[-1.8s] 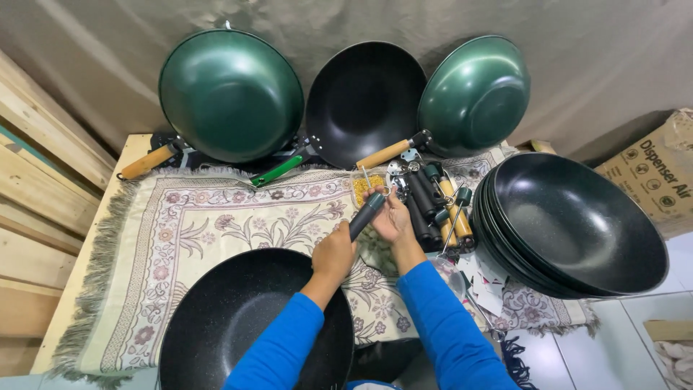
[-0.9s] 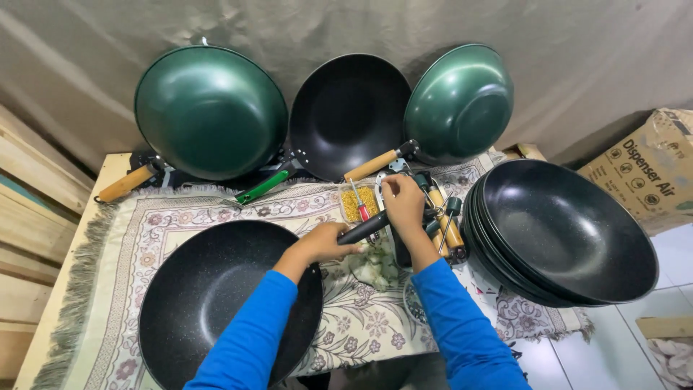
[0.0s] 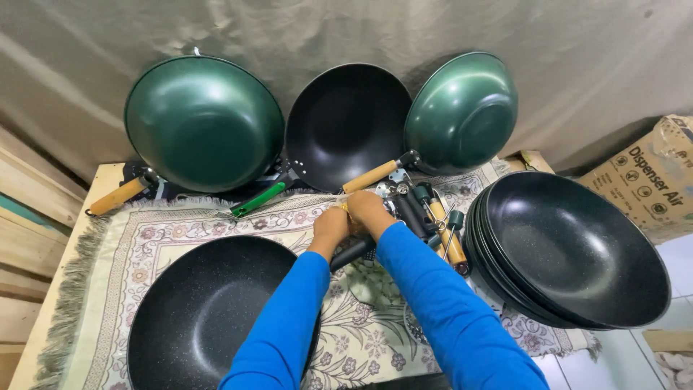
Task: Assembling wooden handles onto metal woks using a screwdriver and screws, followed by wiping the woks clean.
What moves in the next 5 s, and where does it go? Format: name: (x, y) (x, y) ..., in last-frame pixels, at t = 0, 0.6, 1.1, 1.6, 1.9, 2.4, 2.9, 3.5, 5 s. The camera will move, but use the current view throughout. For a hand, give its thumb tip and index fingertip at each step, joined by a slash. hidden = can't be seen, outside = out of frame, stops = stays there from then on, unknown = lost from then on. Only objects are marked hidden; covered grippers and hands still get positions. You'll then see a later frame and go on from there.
thin clear plastic tag string: hidden hidden hidden (362, 199) (362, 196) (364, 191) (371, 198) (414, 223) (452, 261)
left hand: (345, 221)/(341, 223) (344, 222)/(340, 223) (353, 212)/(350, 215) (356, 200)/(355, 202) (357, 194)/(355, 195) (357, 189)/(354, 190) (372, 199)/(368, 197) (392, 229)/(390, 227) (448, 249)/(443, 251)
right hand: (356, 205)/(358, 208) (352, 208)/(355, 212) (360, 211)/(363, 208) (371, 203)/(372, 203) (370, 199)/(372, 200) (371, 194)/(372, 195) (369, 208)/(366, 188) (432, 222)/(430, 218) (455, 272)/(456, 269)

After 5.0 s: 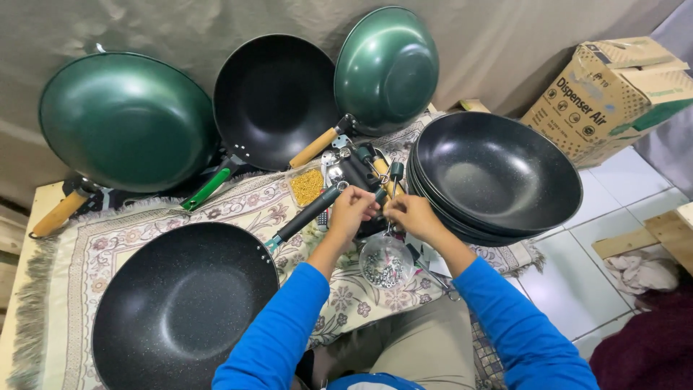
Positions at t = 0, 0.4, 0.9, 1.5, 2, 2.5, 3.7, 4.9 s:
small green and white product tag: hidden hidden hidden (346, 196) (268, 201) (255, 211) (276, 226) (281, 224)
thin clear plastic tag string: (381, 206) hidden hidden hidden hidden (281, 211) (280, 216) (286, 211)
left hand: (372, 195)/(370, 198) (386, 219)/(382, 217) (384, 223)/(380, 222) (347, 205)/(345, 200) (274, 203)/(269, 199) (259, 213)/(254, 209) (280, 224)/(277, 215) (273, 225)/(269, 219)
right hand: (386, 216)/(388, 214) (417, 234)/(417, 235) (417, 224)/(416, 220) (357, 193)/(352, 188) (279, 226)/(274, 203) (297, 210)/(297, 204) (281, 215)/(283, 213) (294, 210)/(294, 203)

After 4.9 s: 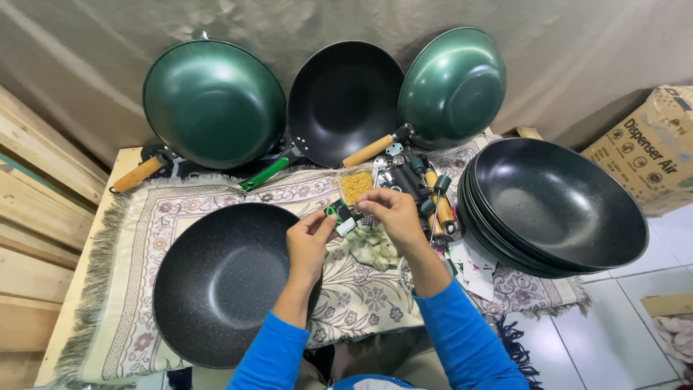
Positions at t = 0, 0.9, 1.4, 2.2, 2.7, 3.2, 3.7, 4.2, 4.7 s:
left hand: (334, 217)/(331, 211) (350, 218)/(345, 207) (347, 211)/(344, 197) (352, 212)/(351, 208) (348, 212)/(350, 210) (344, 209)/(343, 206) (344, 213)/(330, 188) (347, 217)/(330, 191) (350, 218)/(319, 186)

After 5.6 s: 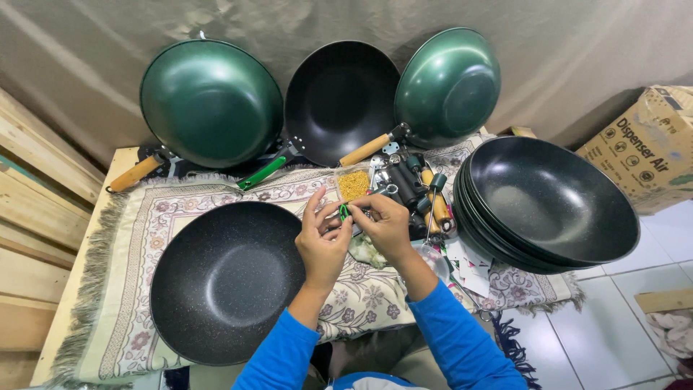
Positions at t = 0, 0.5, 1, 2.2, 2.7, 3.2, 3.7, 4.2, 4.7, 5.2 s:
black wok with dark handle: (233, 283) (233, 283) (233, 283) (233, 283) (233, 283) (233, 283) (234, 282) (221, 307) (220, 323) (218, 320)
small green and white product tag: (346, 216) (348, 223) (347, 224) (339, 227) (338, 221) (360, 219) (376, 217) (375, 217) hidden hidden
left hand: (348, 218)/(318, 186) (339, 214)/(327, 206) (338, 213)/(327, 214) (315, 206)/(308, 212) (323, 203)/(319, 212) (352, 206)/(340, 213) (357, 221)/(347, 208) (342, 230)/(329, 224) (344, 234)/(330, 216) (368, 203)/(365, 195)
right hand: (349, 208)/(350, 202) (348, 212)/(346, 207) (349, 214)/(346, 209) (350, 223)/(350, 216) (352, 219)/(354, 208) (353, 221)/(356, 212) (378, 213)/(379, 211) (376, 202)/(378, 201) (366, 200)/(365, 195) (366, 200)/(364, 193)

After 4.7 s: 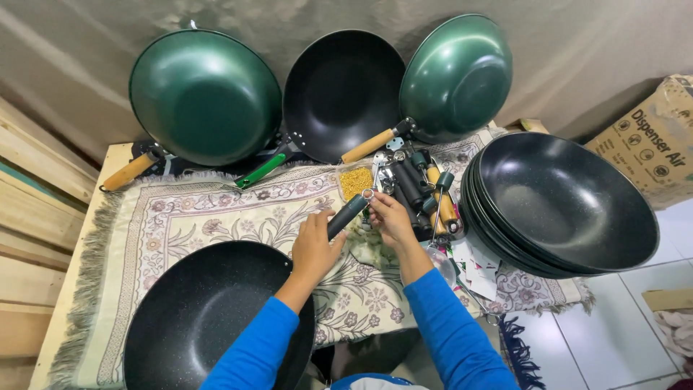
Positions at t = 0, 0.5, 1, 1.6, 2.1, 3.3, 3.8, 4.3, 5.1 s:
left hand: (346, 234)/(332, 215) (371, 201)/(368, 192) (371, 199)/(370, 197) (369, 193)/(368, 193) (366, 194)/(366, 192) (367, 195)/(363, 183) (365, 192)/(360, 180) (367, 194)/(362, 183) (358, 193)/(347, 182)
right hand: (370, 197)/(367, 192) (369, 198)/(367, 190) (371, 198)/(369, 192) (372, 198)/(377, 195) (376, 209)/(374, 193) (366, 194)/(376, 190) (370, 195)/(373, 184) (368, 199)/(366, 176) (363, 197)/(364, 190)

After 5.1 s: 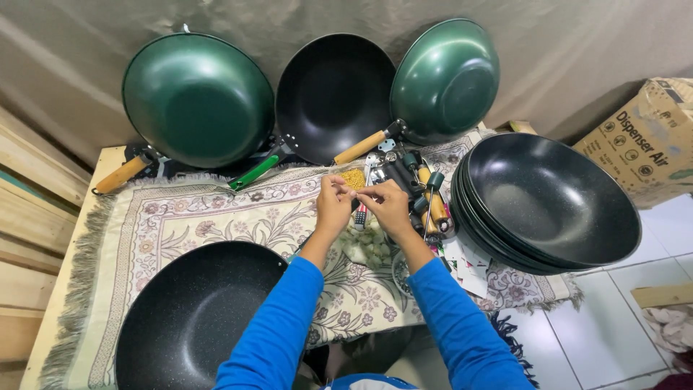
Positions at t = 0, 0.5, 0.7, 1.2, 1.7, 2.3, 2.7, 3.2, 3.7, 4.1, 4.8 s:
black wok with dark handle: (210, 327) (210, 327) (210, 327) (210, 327) (210, 327) (210, 327) (210, 327) (210, 327) (210, 327) (212, 327) (230, 318)
small green and white product tag: hidden hidden (361, 211) (365, 211) (363, 208) (363, 209) (364, 210) (363, 208) (370, 212) (358, 200) (337, 180)
left hand: (353, 194)/(342, 182) (356, 193)/(342, 182) (357, 193)/(345, 182) (361, 196)/(352, 193) (359, 190)/(362, 195) (364, 192)/(363, 193) (362, 195)/(349, 185) (359, 195)/(349, 185) (354, 192)/(347, 180) (351, 218)/(339, 199) (322, 201)/(309, 184)
right hand: (357, 197)/(358, 190) (360, 195)/(362, 191) (360, 196)/(362, 191) (361, 198)/(362, 194) (360, 198)/(363, 195) (362, 196)/(362, 194) (363, 193)/(362, 190) (362, 193)/(361, 191) (367, 191)/(364, 186) (360, 210)/(364, 199) (358, 222)/(363, 207)

